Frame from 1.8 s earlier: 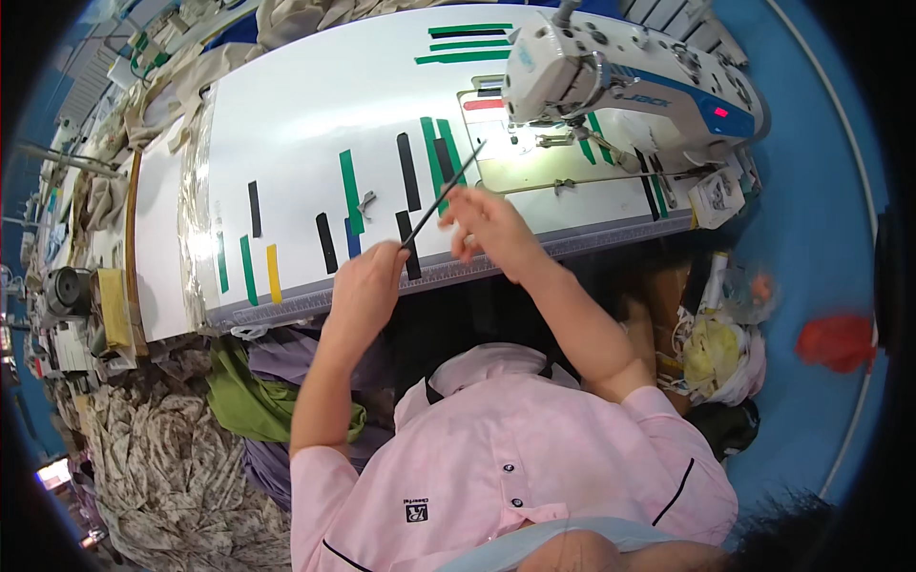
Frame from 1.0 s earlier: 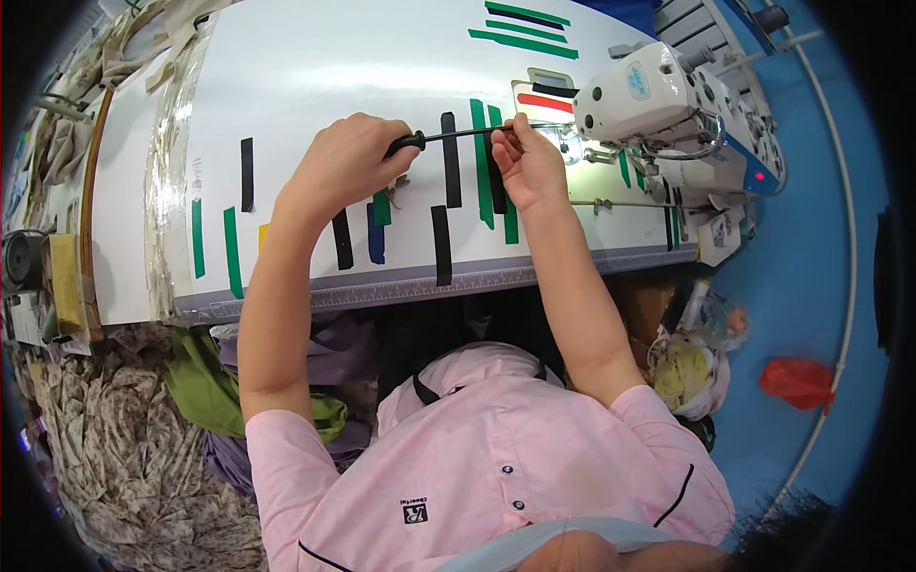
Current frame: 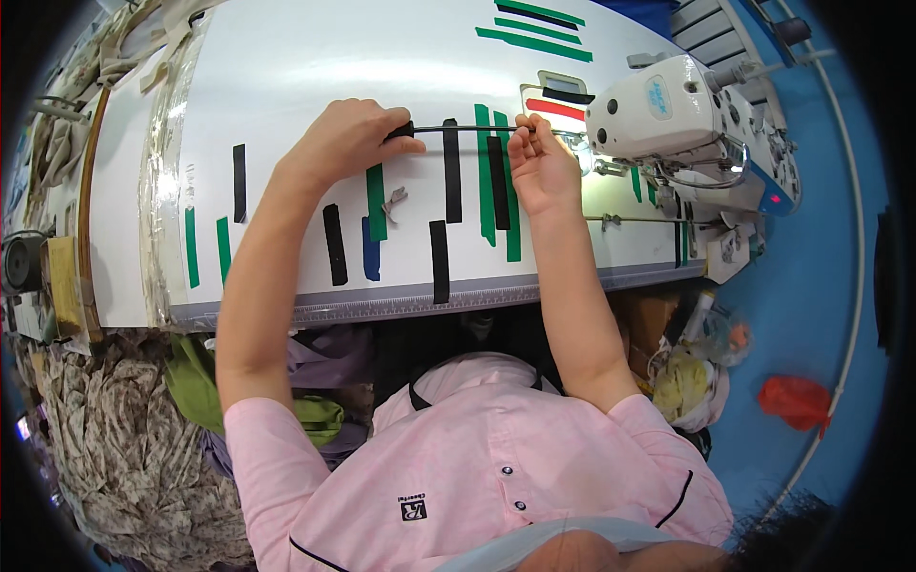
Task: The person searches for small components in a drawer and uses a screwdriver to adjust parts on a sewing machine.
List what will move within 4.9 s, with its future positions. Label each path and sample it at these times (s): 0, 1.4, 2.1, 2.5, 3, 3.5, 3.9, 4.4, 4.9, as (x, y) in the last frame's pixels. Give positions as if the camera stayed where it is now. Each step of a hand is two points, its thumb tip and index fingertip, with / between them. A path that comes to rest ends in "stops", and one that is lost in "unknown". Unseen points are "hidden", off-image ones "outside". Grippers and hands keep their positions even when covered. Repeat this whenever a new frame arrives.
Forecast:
long black screwdriver: (455, 129) (478, 242) (594, 344) (640, 241) (620, 235) (615, 232) (610, 237) (619, 238) (621, 238)
metal presser foot with dark shank: hidden hidden hidden (452, 131) (430, 124) stops
small metal presser foot: (610, 220) (610, 220) (610, 220) (610, 220) (610, 220) (596, 212) (551, 70) hidden hidden
left hand: (417, 143)/(384, 133) (507, 98)/(496, 104) (550, 134)/(555, 123) (434, 117)/(423, 119) (556, 187)/(555, 177) (575, 215)/(581, 204) (551, 77)/(548, 67) (553, 130)/(563, 122) (557, 134)/(575, 126)
right hand: (544, 119)/(531, 120) (552, 152)/(543, 170) (649, 250)/(640, 268) (624, 223)/(629, 208) (601, 219)/(607, 215) (596, 218)/(605, 209) (588, 216)/(595, 203) (596, 214)/(601, 202) (600, 216)/(603, 203)

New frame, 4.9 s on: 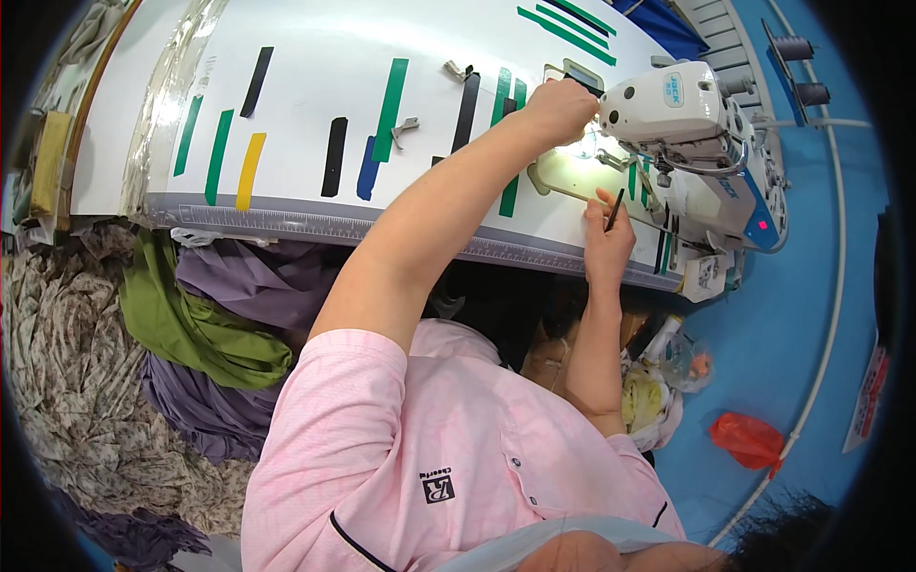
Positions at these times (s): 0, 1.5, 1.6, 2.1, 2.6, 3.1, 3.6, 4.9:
long black screwdriver: (608, 229) (598, 243) (590, 239) (458, 137) (464, 96) (461, 89) (467, 90) (479, 88)
left hand: (568, 119)/(586, 117) (567, 120)/(578, 113) (563, 115)/(572, 106) (455, 149)/(443, 126) (438, 94)/(417, 110) (428, 94)/(406, 101) (441, 93)/(415, 94) (456, 83)/(425, 73)
right hand: (592, 203)/(597, 193) (608, 211)/(597, 199) (603, 206)/(584, 194) (571, 116)/(563, 106) (573, 109)/(558, 100) (573, 108)/(558, 99) (573, 109)/(559, 99) (576, 113)/(563, 105)

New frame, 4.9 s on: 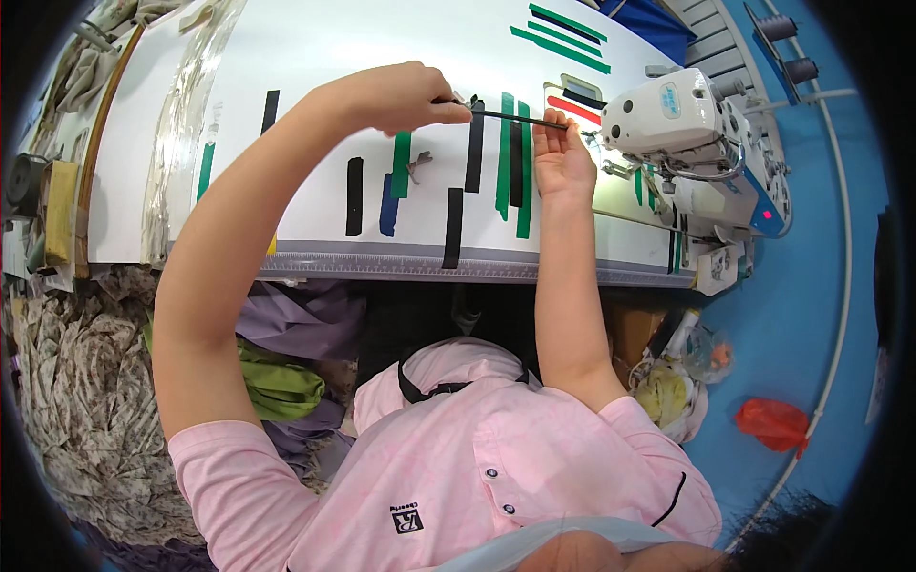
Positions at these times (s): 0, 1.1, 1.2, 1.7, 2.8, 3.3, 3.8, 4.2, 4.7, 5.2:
long black screwdriver: (484, 113) (484, 109) (483, 112) (486, 117) (474, 121) (467, 123) (468, 107) (472, 131) (589, 287) (588, 333)
left hand: (462, 113)/(431, 104) (460, 108)/(434, 87) (449, 130)/(419, 126) (464, 120)/(433, 126) (452, 136)/(418, 135) (450, 140)/(420, 128) (433, 128)/(414, 107) (444, 157)/(418, 134) (461, 199)/(451, 190) (457, 99)/(449, 82)
right hand: (578, 126)/(565, 119) (579, 124)/(565, 115) (580, 126)/(568, 116) (579, 128)/(567, 118) (572, 122)/(555, 116) (573, 124)/(560, 117) (567, 121)/(555, 116) (570, 126)/(554, 121) (564, 292)/(544, 291) (574, 343)/(566, 336)

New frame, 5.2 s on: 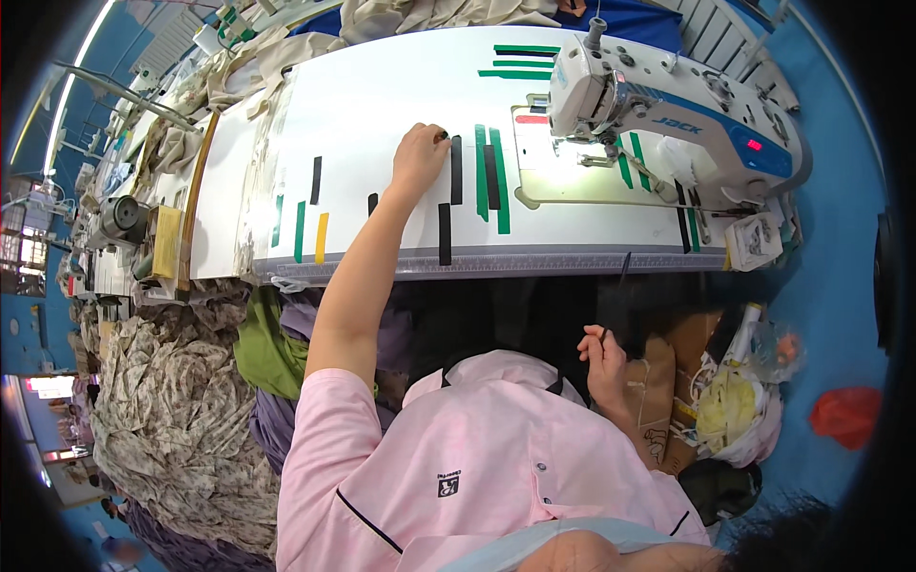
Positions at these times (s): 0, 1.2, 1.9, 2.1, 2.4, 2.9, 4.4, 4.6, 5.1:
long black screwdriver: (607, 326) (473, 276) (486, 280) (483, 281) (486, 281) (495, 270) (538, 285) (537, 287) (510, 289)
silver presser foot with pale tab: (411, 191) (411, 191) (411, 191) (411, 191) (411, 191) (411, 191) hidden hidden (309, 327)
left hand: (446, 141)/(440, 129) (321, 329)/(322, 324) (332, 317)/(329, 313) (327, 318)/(322, 316) (325, 325)/(324, 320) (331, 328)/(325, 330) (432, 200)/(441, 179) (413, 213)/(420, 194) (311, 330)/(308, 320)
right hand: (593, 337)/(586, 332) (463, 294)/(459, 289) (478, 299)/(471, 297) (474, 299)/(468, 295) (477, 301)/(470, 297) (485, 281)/(482, 275) (538, 308)/(536, 298) (536, 306)/(531, 296) (506, 308)/(501, 301)

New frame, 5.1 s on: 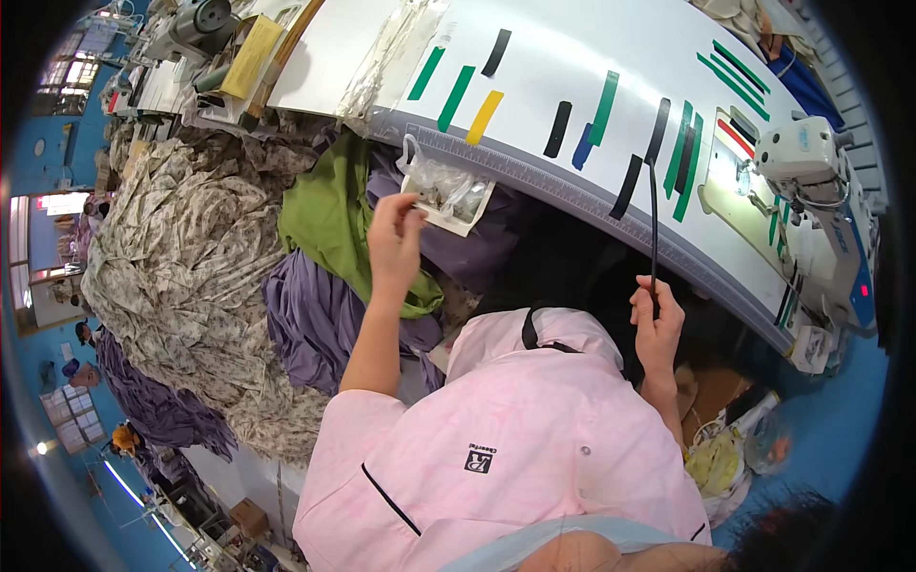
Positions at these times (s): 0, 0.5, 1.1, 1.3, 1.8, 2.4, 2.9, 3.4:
left hand: (416, 213)/(417, 200) (401, 198)/(400, 191) (410, 201)/(416, 195) stops

